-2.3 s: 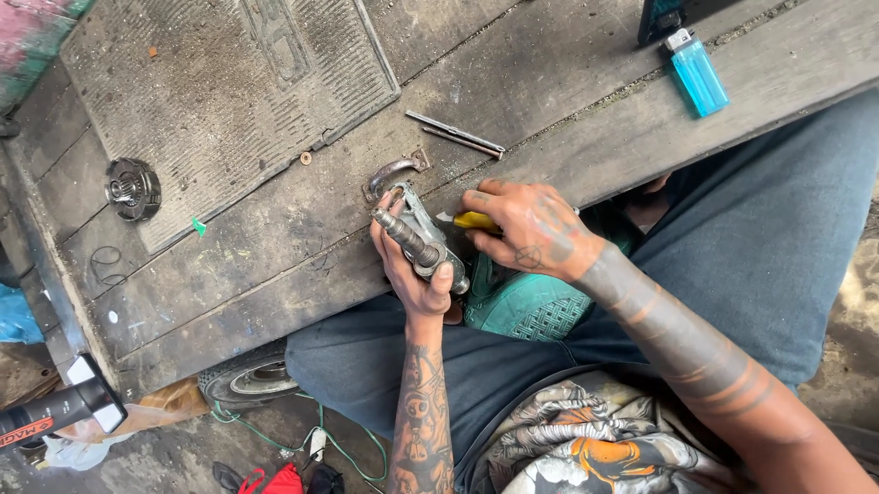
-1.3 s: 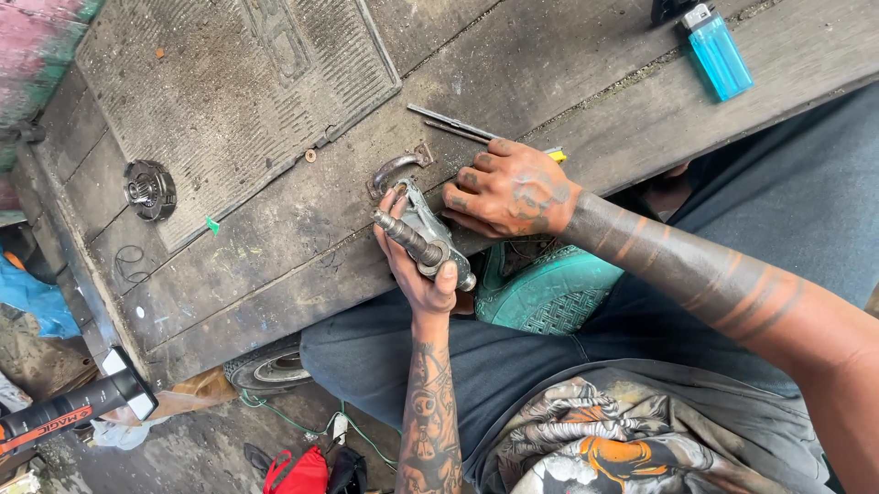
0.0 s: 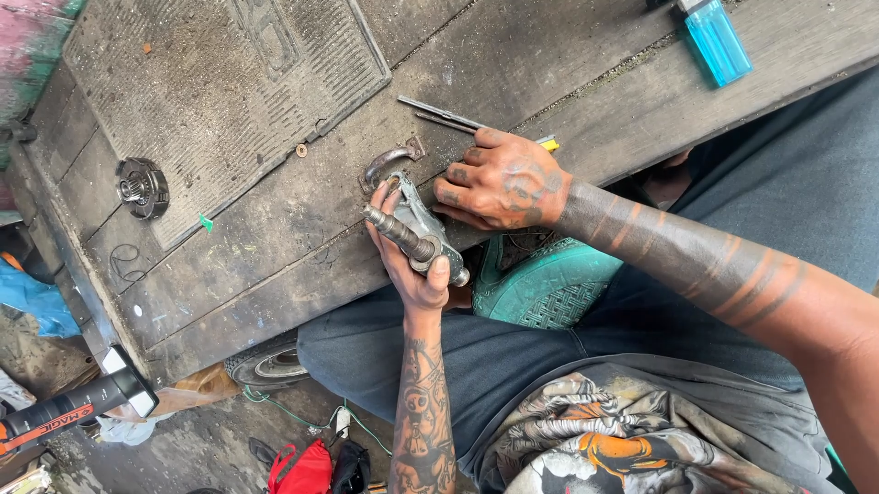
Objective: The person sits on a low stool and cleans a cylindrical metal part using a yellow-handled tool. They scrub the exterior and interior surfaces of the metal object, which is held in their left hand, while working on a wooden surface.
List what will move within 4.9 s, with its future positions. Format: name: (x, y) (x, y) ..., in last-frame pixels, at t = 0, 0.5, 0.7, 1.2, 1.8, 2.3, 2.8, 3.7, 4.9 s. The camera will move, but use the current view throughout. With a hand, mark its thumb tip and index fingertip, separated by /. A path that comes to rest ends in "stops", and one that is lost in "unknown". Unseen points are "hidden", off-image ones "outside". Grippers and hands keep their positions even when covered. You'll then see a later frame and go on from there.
right hand: (437, 202)/(449, 189) (437, 202)/(448, 187) (436, 202)/(448, 189) (437, 204)/(453, 193) (445, 201)/(457, 200) (439, 206)/(458, 199) (445, 203)/(458, 199) (445, 210)/(462, 203) (440, 204)/(463, 185)

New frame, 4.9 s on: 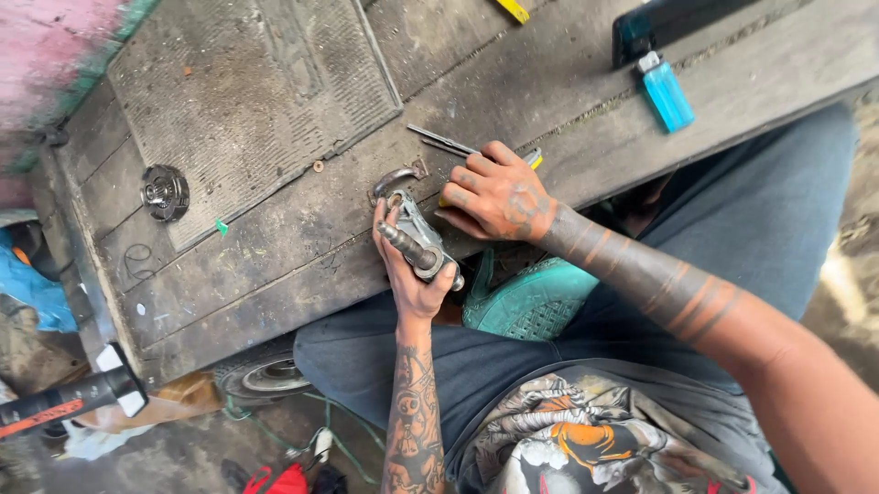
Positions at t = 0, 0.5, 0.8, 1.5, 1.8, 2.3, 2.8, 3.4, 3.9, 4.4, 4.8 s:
metal link arm with axle shaft: (419, 243) (397, 407) outside outside outside outside outside outside outside outside outside
yellow utility knife: (530, 161) (546, 286) outside outside outside outside outside outside outside outside outside
left hand: (459, 269)/(397, 211) (399, 442)/(346, 341) outside outside outside outside outside outside outside outside outside
right hand: (436, 214)/(457, 200) (550, 289)/(546, 283) outside outside outside outside outside outside outside outside outside

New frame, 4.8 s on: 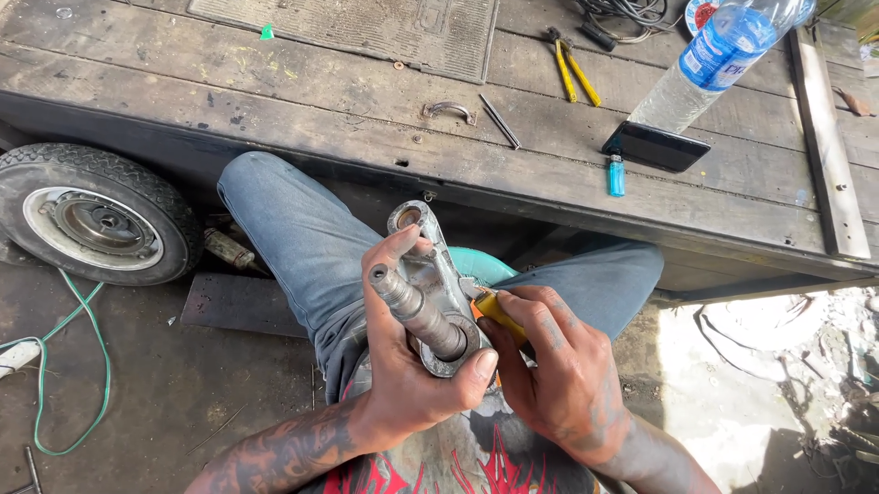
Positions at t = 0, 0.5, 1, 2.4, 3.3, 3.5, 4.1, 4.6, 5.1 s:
metal link arm with axle shaft: (431, 292) (431, 291) (446, 303) (443, 305) (442, 302) (443, 301) (445, 304) (465, 318) (464, 312)
yellow utility knife: (501, 316) (501, 316) (528, 332) (510, 323) (507, 323) (506, 321) (510, 326) (542, 318) (530, 341)
left hand: (484, 354)/(412, 237) (485, 353)/(411, 235) (505, 373)/(416, 242) (500, 378)/(411, 249) (499, 372)/(415, 243) (497, 371)/(417, 246) (501, 372)/(415, 246) (525, 391)/(431, 257) (521, 389)/(430, 258)
right hand: (495, 327)/(500, 303) (495, 326)/(501, 302) (512, 338)/(524, 312) (504, 335)/(511, 309) (500, 333)/(509, 309) (499, 333)/(508, 308) (500, 336)/(509, 312) (525, 327)/(549, 306) (517, 349)/(526, 326)

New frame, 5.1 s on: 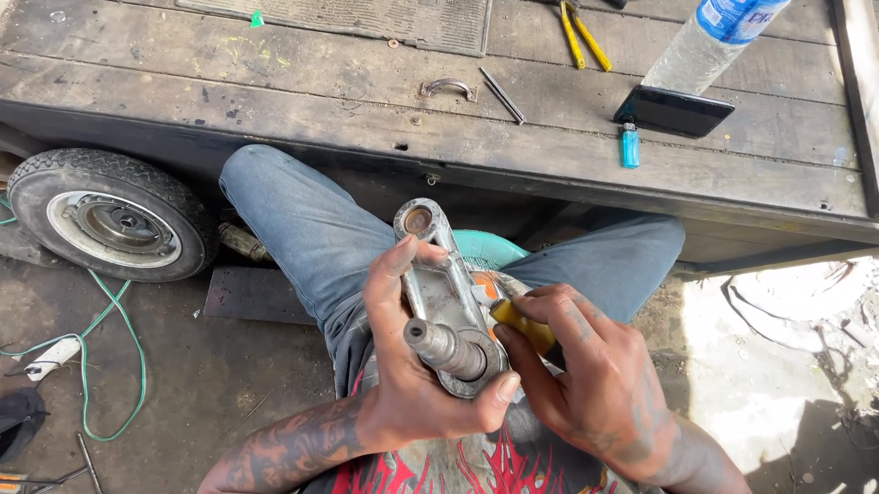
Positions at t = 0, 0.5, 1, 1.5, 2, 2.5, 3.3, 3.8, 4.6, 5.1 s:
metal link arm with axle shaft: (445, 302) (437, 295) (435, 293) (443, 291) (445, 286) (453, 284) (472, 281) (451, 233) (453, 214) (450, 217)
yellow utility knife: (523, 327) (510, 318) (509, 317) (510, 314) (497, 294) (497, 289) (572, 207) (537, 195) (617, 116) (519, 207)
left hand: (509, 379)/(407, 246) (498, 368)/(398, 238) (496, 366)/(397, 239) (494, 359)/(403, 235) (483, 349)/(398, 225) (485, 345)/(399, 217) (485, 321)/(431, 219) (460, 255)/(426, 192) (460, 224)/(421, 166) (452, 232)/(426, 175)
right hand: (510, 336)/(518, 312) (502, 326)/(507, 305) (499, 326)/(507, 304) (498, 325)/(508, 308) (491, 312)/(505, 292) (494, 305)/(508, 299) (563, 203)/(570, 201) (532, 194)/(537, 186) (612, 119)/(619, 119) (523, 206)/(513, 203)

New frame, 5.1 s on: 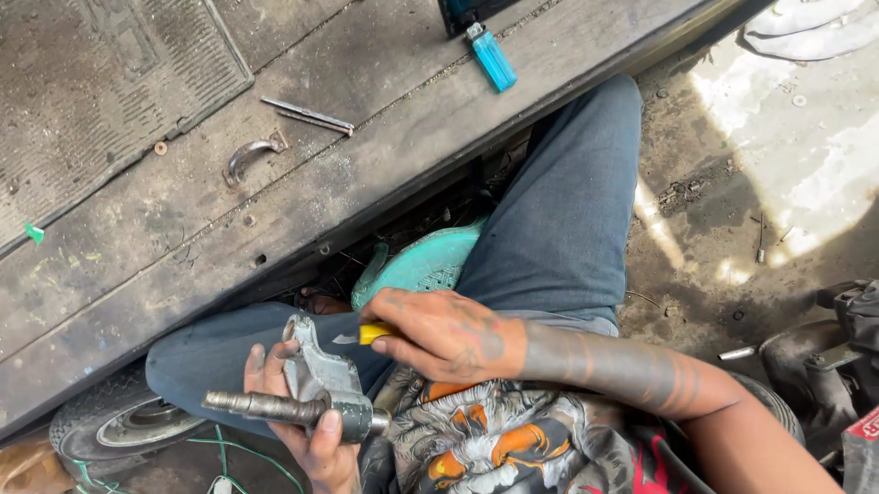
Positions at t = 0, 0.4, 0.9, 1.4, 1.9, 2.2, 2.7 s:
metal link arm with axle shaft: (324, 381) (271, 278) (281, 235) (269, 228) (273, 222) (270, 216) (263, 199)
yellow utility knife: (378, 333) (395, 290) (379, 230) (321, 195) (307, 192) (375, 149) (383, 142)
left hand: (329, 416)/(270, 349) (335, 286)/(230, 250) (335, 247)/(258, 209) (321, 246)/(246, 200) (330, 246)/(248, 192) (322, 246)/(248, 184) (288, 222)/(250, 159)
right hand: (377, 341)/(372, 326) (381, 292)/(377, 279) (379, 233)/(374, 224) (315, 204)/(306, 185) (300, 202)/(300, 187) (299, 203)/(305, 192) (308, 199)/(309, 179)

